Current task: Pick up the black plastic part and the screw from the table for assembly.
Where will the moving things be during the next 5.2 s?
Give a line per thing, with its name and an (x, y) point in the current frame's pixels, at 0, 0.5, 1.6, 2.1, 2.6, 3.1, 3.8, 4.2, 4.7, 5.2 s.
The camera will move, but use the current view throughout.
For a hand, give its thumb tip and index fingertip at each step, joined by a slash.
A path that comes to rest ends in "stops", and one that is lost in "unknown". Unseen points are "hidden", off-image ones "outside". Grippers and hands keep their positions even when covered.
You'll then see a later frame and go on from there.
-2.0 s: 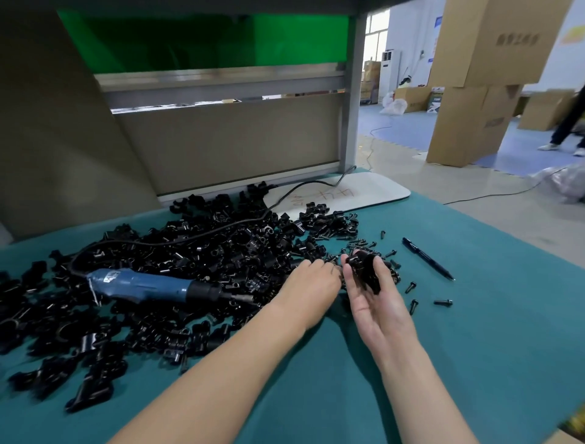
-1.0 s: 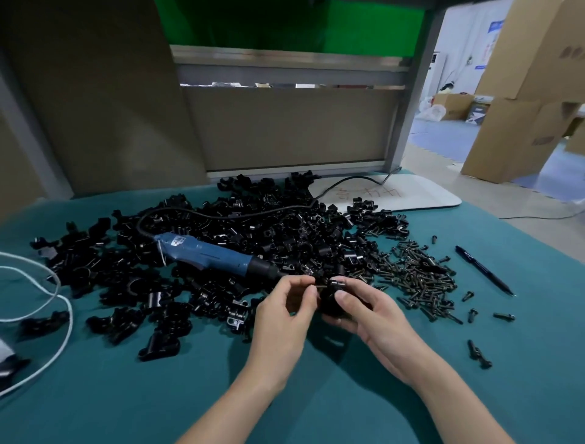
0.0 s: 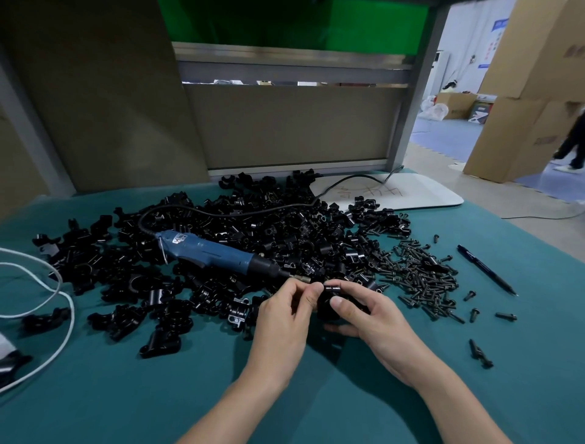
black plastic clamp assembly: (331, 303) (331, 304) (331, 305) (331, 304) (332, 305) (331, 303) (333, 303) (331, 307) (420, 266) (488, 281)
left hand: (316, 281)/(320, 296) (323, 286)/(325, 279) (317, 288)/(323, 289) (320, 286)/(322, 281) (318, 285)/(320, 281) (317, 283)/(321, 290) (316, 284)/(322, 296) (319, 290)/(325, 293) (357, 301)/(355, 285) (429, 300)/(428, 287)
right hand: (331, 295)/(322, 281) (333, 294)/(324, 282) (335, 296)/(322, 284) (334, 292)/(322, 281) (333, 293)/(322, 280) (332, 297)/(323, 282) (332, 298)/(324, 281) (334, 295)/(322, 285) (432, 254)/(404, 249) (507, 269)/(485, 259)

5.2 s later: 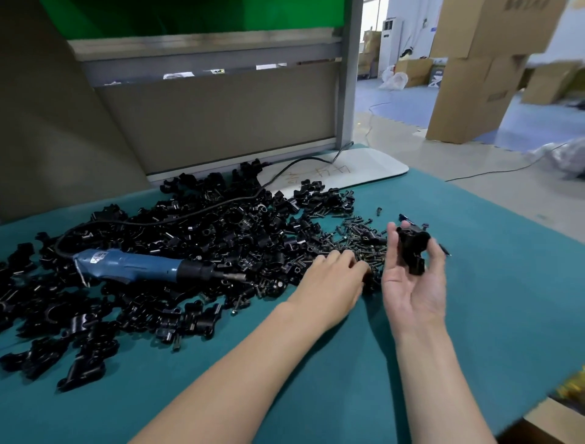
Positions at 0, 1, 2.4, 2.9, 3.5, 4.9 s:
black plastic clamp assembly: (412, 248) (274, 283) (272, 286) stops
left hand: (362, 276)/(363, 262) (251, 287)/(252, 280) (260, 288)/(260, 290) (260, 289)/(262, 301) (264, 296)/(266, 291) (256, 288)/(258, 295)
right hand: (426, 234)/(409, 227) (275, 274)/(261, 273) (270, 275)/(258, 273) (268, 277)/(258, 271) stops

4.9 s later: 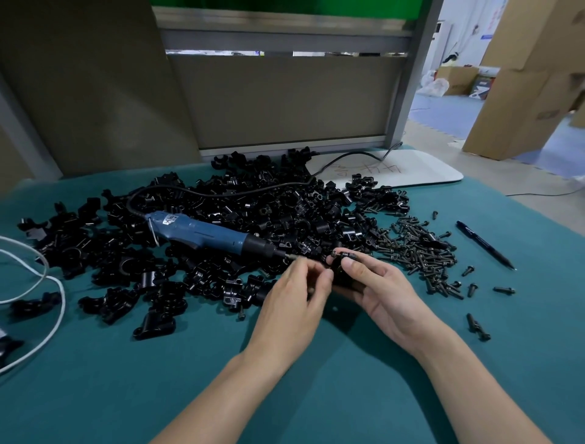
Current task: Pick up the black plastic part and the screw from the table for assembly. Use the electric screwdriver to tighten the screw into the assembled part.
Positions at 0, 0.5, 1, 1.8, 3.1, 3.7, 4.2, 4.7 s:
black plastic clamp assembly: (341, 271) (342, 270) (342, 270) (337, 277) (360, 262) stops
blue electric screwdriver: (221, 238) (221, 238) (221, 238) (221, 238) (238, 226) (252, 226) (255, 230) (257, 231)
left hand: (331, 271)/(327, 279) (333, 274)/(330, 287) (336, 277)/(332, 282) (320, 265)/(323, 270) (234, 205)/(221, 216) (247, 203)/(246, 212) (255, 207)/(249, 215) (258, 209)/(252, 216)
right hand: (343, 262)/(330, 251) (345, 261)/(333, 249) (344, 264)/(329, 256) (328, 277)/(320, 257) (358, 254)/(346, 251) (343, 253)/(339, 242) (337, 257)/(336, 245) (338, 261)/(338, 245)

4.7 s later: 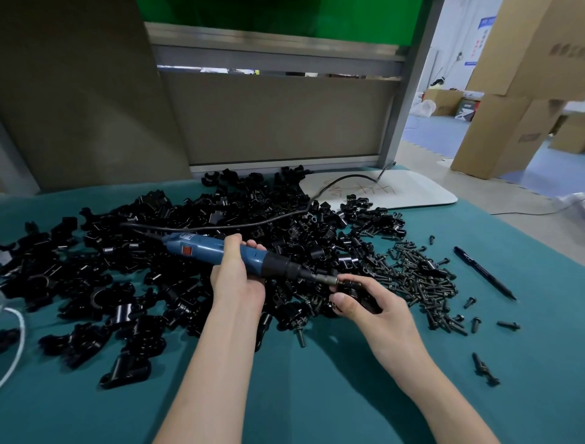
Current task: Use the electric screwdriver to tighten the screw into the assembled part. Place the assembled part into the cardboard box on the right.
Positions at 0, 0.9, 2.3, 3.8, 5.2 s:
black plastic clamp assembly: (356, 297) (357, 296) (362, 291) (359, 291) (385, 311)
blue electric screwdriver: (248, 259) (250, 258) (254, 241) (256, 251) (205, 276)
left hand: (249, 234)/(243, 241) (254, 234)/(248, 241) (259, 217)/(256, 224) (260, 228)/(258, 236) (403, 303)/(400, 284)
right hand: (335, 296)/(335, 277) (334, 295)/(334, 277) (366, 281)/(352, 272) (357, 286)/(347, 270) (390, 289)/(372, 279)

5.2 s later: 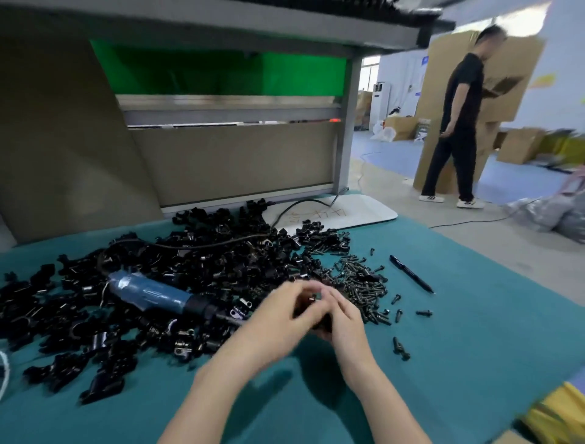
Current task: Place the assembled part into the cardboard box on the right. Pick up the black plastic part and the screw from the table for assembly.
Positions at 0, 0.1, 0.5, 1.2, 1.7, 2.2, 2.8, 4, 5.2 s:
black plastic clamp assembly: (315, 309) (322, 324) (463, 375) hidden hidden hidden hidden hidden hidden
black plastic clamp piece: hidden hidden hidden hidden hidden hidden (134, 315) (127, 313) (127, 303)
left hand: (324, 300)/(324, 286) (333, 325)/(331, 304) (470, 375)/(472, 355) (258, 360)/(252, 326) (201, 325)/(177, 306) (181, 313)/(181, 311) (147, 302)/(150, 302) (131, 310)/(138, 299) (132, 297)/(139, 289)
right hand: (322, 293)/(306, 286) (328, 307)/(312, 295) (481, 356)/(458, 339) (334, 337)/(329, 308) (247, 302)/(259, 282) (256, 295)/(262, 289) (263, 287)/(265, 280) (239, 276)/(237, 267) (212, 274)/(209, 263)

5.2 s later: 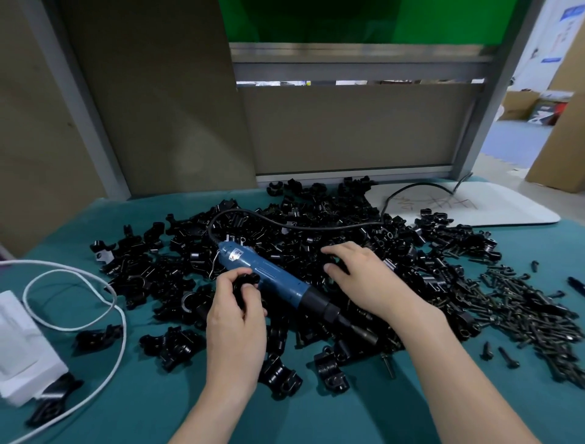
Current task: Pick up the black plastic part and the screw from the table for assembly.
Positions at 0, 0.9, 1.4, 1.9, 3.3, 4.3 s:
black plastic clamp piece: (243, 287) hidden hidden hidden (143, 264) (148, 282)
left hand: (248, 281)/(258, 274) (206, 299)/(205, 294) (213, 288)/(215, 284) (207, 282)/(210, 278) (124, 266)/(141, 260) (140, 284)/(145, 275)
right hand: (326, 264)/(319, 248) (315, 264)/(309, 256) (273, 260)/(276, 247) (306, 234)/(299, 231) (187, 336)/(193, 298) (187, 326)/(200, 302)

